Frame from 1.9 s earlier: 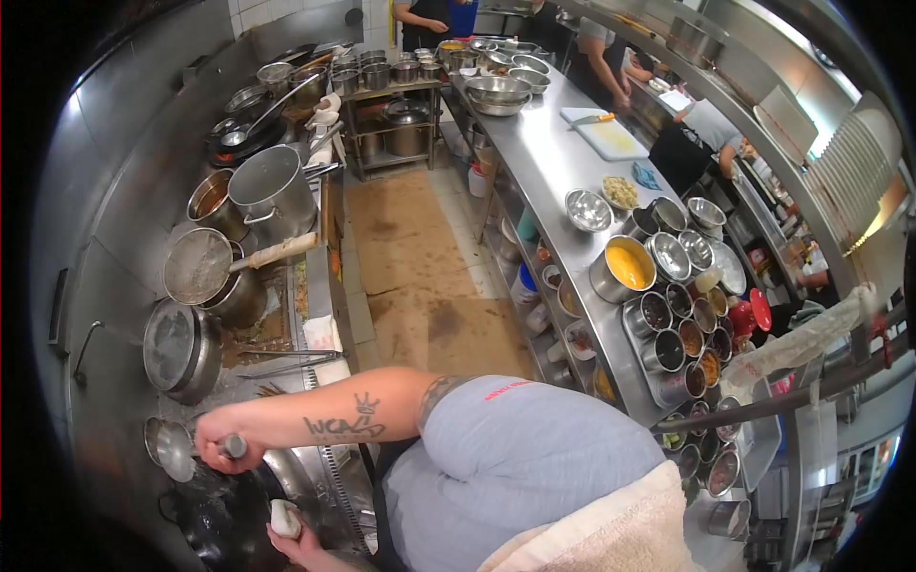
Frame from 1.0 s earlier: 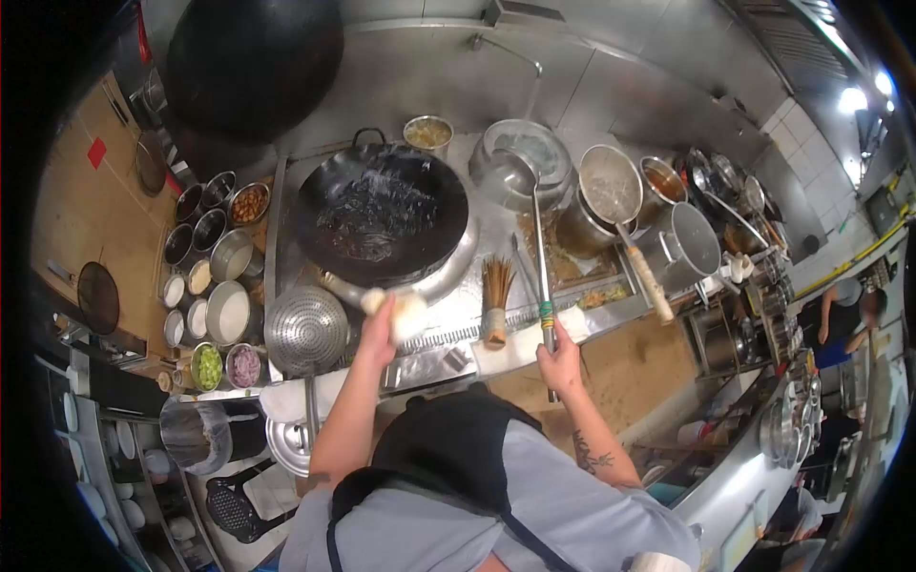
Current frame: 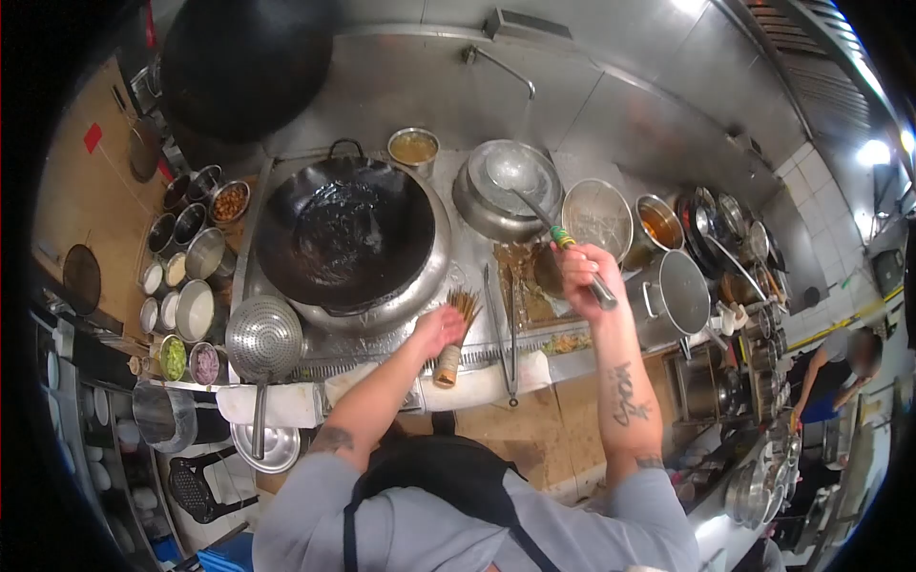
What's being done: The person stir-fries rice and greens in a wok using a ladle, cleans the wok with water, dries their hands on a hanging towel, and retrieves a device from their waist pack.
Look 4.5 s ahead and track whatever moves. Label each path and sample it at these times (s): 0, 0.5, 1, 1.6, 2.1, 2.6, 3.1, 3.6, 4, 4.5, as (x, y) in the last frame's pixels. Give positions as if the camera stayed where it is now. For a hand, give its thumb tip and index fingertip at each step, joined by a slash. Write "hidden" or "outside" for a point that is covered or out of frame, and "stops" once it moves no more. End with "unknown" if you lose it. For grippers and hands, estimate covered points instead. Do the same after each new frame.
long steel ladle with green band: (544, 220) (549, 251) (505, 212) (514, 216) (476, 267) (536, 117) (493, 344) (511, 398) (477, 545) (477, 545)
left hand: (448, 305)/(457, 311) (470, 264)/(475, 267) (503, 235)/(503, 237) (497, 234)/(497, 238) (451, 310)/(448, 298) (535, 144)/(526, 146) (472, 354)/(464, 322) (493, 434)/(506, 405) outside unknown
right hand: (576, 246)/(563, 245) (578, 363)/(571, 352) (527, 295)/(505, 284) (520, 305)/(511, 306) (478, 270)/(479, 271) (503, 348)/(514, 332) (530, 424)/(536, 410) (484, 552)/(496, 546) outside unknown

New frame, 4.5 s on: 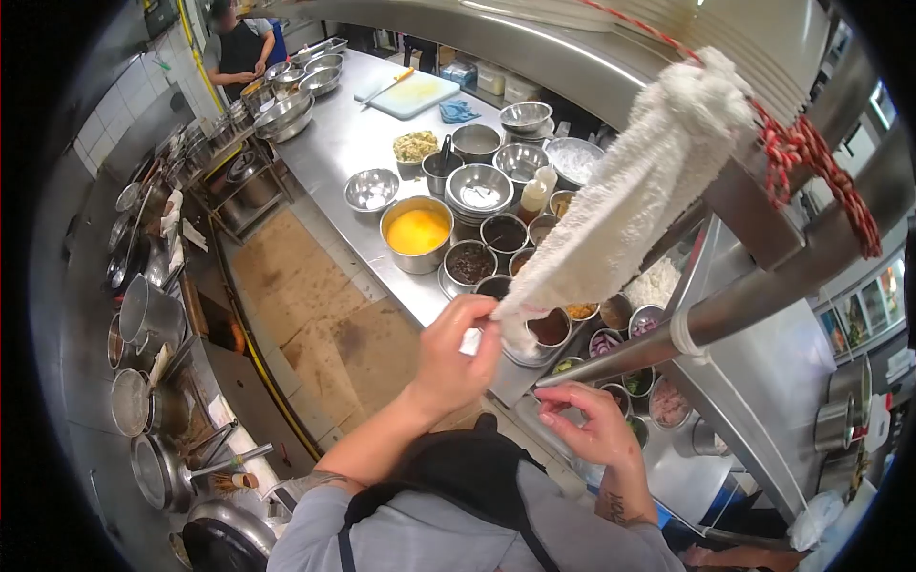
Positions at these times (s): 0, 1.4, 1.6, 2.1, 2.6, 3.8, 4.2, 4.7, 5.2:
white towel with red print: (623, 200) (601, 299) (652, 243) (622, 246) (629, 265) (593, 268) (594, 233) stops
left hand: (498, 325)/(496, 309) (576, 332)/(624, 288) (586, 349)/(638, 294) (582, 309)/(603, 283) (574, 259)/(617, 227) (494, 322)/(501, 281) (373, 390)/(372, 382) (457, 395)/(465, 383) (461, 430)/(466, 419)
right hand: (547, 420)/(541, 398) (614, 414)/(746, 276) (738, 400)/(686, 230) (629, 401)/(684, 275) (589, 304)/(595, 254) (481, 399)/(506, 346) (504, 471)/(508, 461) (548, 493)/(553, 488) (800, 534)/(803, 544)

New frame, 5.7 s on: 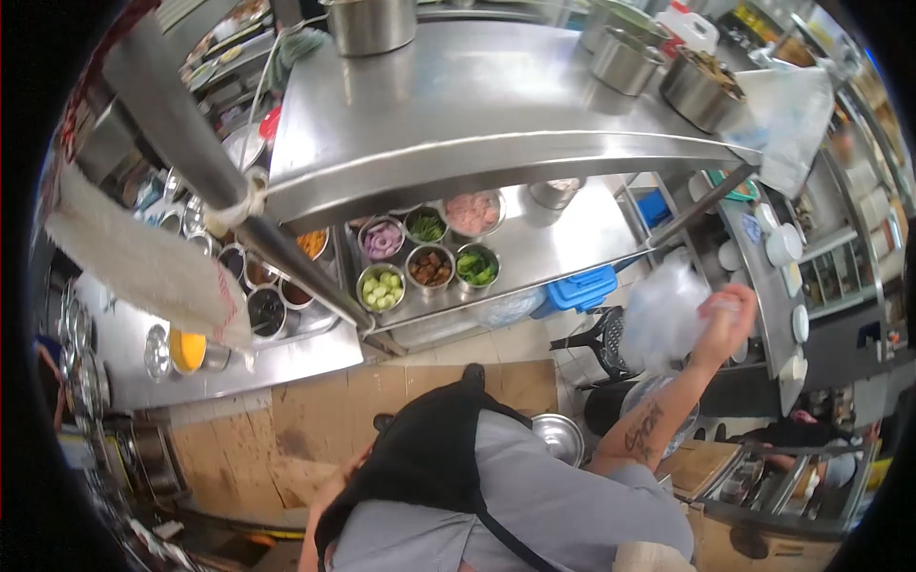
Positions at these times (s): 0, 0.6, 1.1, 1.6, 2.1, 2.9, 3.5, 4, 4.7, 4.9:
thin translucent plastic bag: (666, 312) (543, 432) (553, 439) (462, 400) hidden hidden hidden hidden (532, 385) (449, 328)
left hand: (372, 463)/(369, 440) (386, 412)/(385, 408) (386, 363)/(387, 371) (555, 460)/(559, 457) (315, 506)/(329, 501) (359, 489)/(381, 487) (355, 478)/(376, 475) (341, 458)/(361, 459) (456, 470)/(473, 458) (498, 469)/(505, 463)
right hand: (716, 297)/(722, 289) (487, 390)/(493, 364) (503, 388)/(510, 363) (425, 373)/(418, 374) (403, 430)/(401, 425) (406, 420)/(405, 410) (423, 418)/(419, 415) (449, 408)/(443, 404) (512, 372)/(502, 355) (420, 377)/(413, 378)

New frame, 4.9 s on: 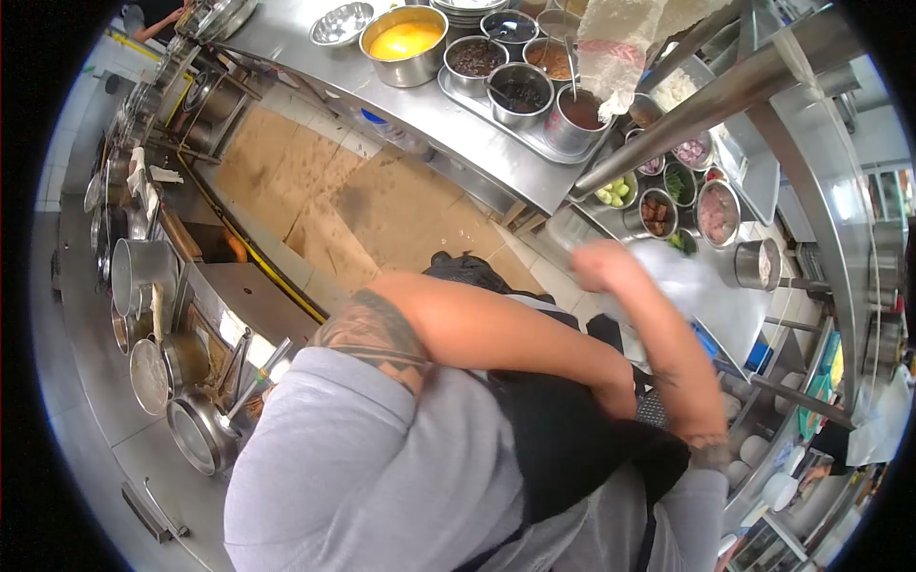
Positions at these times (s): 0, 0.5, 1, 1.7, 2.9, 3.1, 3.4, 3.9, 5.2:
thin translucent plastic bag: (680, 283) (582, 276) (584, 271) (553, 251) (549, 246) (544, 245) (560, 262) (529, 251) (517, 236)
left hand: (610, 427)/(605, 424) (453, 258)/(465, 249) (417, 264)/(411, 262) (407, 298)/(412, 280) (417, 292)/(427, 263) (408, 288)/(409, 261) (398, 307)/(403, 283) (400, 297)/(401, 268) (399, 287)/(409, 282)
right hand: (592, 282)/(579, 275) (496, 272)/(493, 270) (491, 282)/(493, 277) (463, 281)/(463, 271) (454, 268)/(455, 261) (457, 262)/(460, 259) (464, 276)/(463, 276) (452, 278)/(434, 262) (419, 287)/(427, 286)

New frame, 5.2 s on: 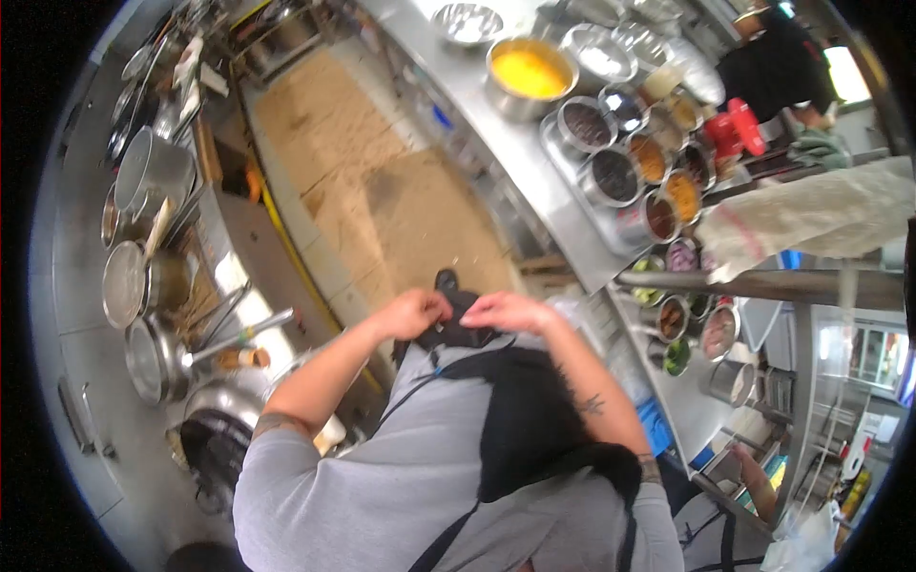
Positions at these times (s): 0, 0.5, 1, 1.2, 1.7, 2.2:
thin translucent plastic bag: (570, 312) (564, 322) (575, 340) (577, 335) (591, 329) (571, 375)
dark power bank with white label and cable: hidden hidden hidden hidden (469, 325) (415, 252)
left hand: (442, 314)/(451, 313) (463, 318)/(462, 311) (465, 328)/(461, 325) (471, 324)/(465, 322) (469, 339)/(471, 310) (381, 215)/(422, 219)
right hand: (466, 325)/(468, 323) (459, 349)/(475, 336) (471, 364)/(484, 343) (474, 363)/(485, 339) (494, 361)/(495, 338) (536, 354)/(525, 307)

